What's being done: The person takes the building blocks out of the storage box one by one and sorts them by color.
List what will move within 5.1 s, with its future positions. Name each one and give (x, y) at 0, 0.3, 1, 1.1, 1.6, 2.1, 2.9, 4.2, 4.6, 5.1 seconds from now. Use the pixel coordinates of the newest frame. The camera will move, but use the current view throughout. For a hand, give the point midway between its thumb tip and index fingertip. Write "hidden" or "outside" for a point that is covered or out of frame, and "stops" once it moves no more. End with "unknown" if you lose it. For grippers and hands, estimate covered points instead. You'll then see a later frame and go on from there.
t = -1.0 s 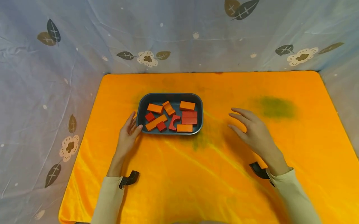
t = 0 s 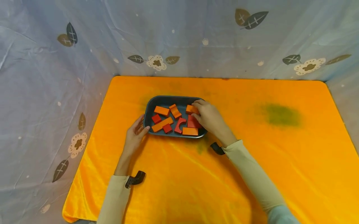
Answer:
orange rectangular block: (192, 109) (192, 109) (191, 110) (191, 110) (191, 109) (215, 96) (225, 106) stops
right hand: (193, 110) (193, 110) (195, 110) (196, 112) (194, 110) (218, 97) (228, 106) (227, 104) (211, 112) (195, 132)

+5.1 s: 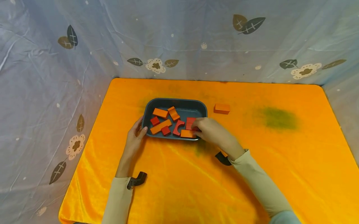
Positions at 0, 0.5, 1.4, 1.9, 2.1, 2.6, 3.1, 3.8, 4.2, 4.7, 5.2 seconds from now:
orange rectangular block: (188, 134) (188, 133) (188, 132) (187, 128) (190, 125) (218, 108) (239, 110) stops
right hand: (193, 134) (191, 135) (192, 132) (190, 129) (193, 126) (222, 110) (244, 111) (246, 112) (247, 112) (244, 106) (217, 103)

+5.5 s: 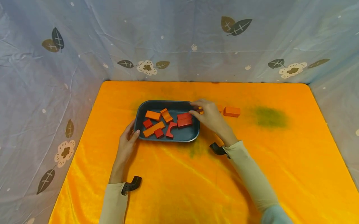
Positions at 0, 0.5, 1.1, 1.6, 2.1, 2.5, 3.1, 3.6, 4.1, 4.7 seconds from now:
orange arch block: (167, 116) (167, 116) (165, 115) (165, 112) (167, 111) (185, 108) (236, 105) (249, 109) (250, 114) (250, 114)
right hand: (190, 109) (170, 116) (167, 122) (169, 119) (172, 116) (189, 113) (241, 108) (255, 110) (256, 115) (254, 115)

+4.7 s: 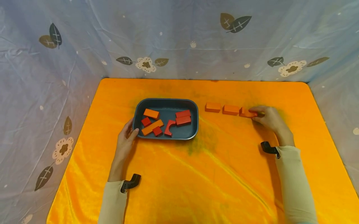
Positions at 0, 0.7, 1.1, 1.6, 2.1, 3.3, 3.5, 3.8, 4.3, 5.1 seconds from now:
orange arch block: (151, 114) (151, 114) (151, 114) (151, 114) (151, 114) (151, 113) (153, 113) (154, 109) (172, 107) (245, 103)
right hand: (253, 114) (240, 100) (213, 100) (174, 107) (153, 114) (153, 113) (154, 113) (157, 110) (177, 108) (253, 105)

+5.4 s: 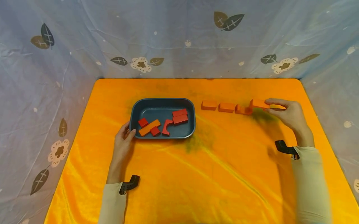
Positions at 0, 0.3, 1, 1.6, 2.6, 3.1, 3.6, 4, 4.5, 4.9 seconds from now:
orange arch block: (260, 104) (264, 107) (261, 112) stops
long orange block: (150, 128) (150, 128) (150, 128) (150, 128) (150, 128) (150, 128) (149, 127) (149, 127) (154, 121) (163, 116)
right hand: (268, 106) (273, 108) (269, 112) (265, 102) (189, 106) (165, 118) (155, 124) (153, 124) (158, 119) (166, 113)

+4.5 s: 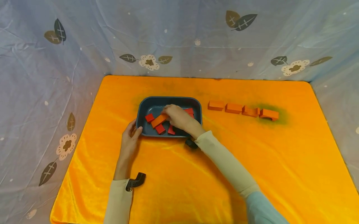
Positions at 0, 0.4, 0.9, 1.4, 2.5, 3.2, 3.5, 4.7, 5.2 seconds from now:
long orange block: (160, 119) (170, 115) (194, 106) (254, 101) (293, 120) (292, 121) stops
right hand: (164, 117) (173, 112) (202, 102) (264, 100) (304, 120) (301, 121) (304, 116) (204, 109) (185, 117)

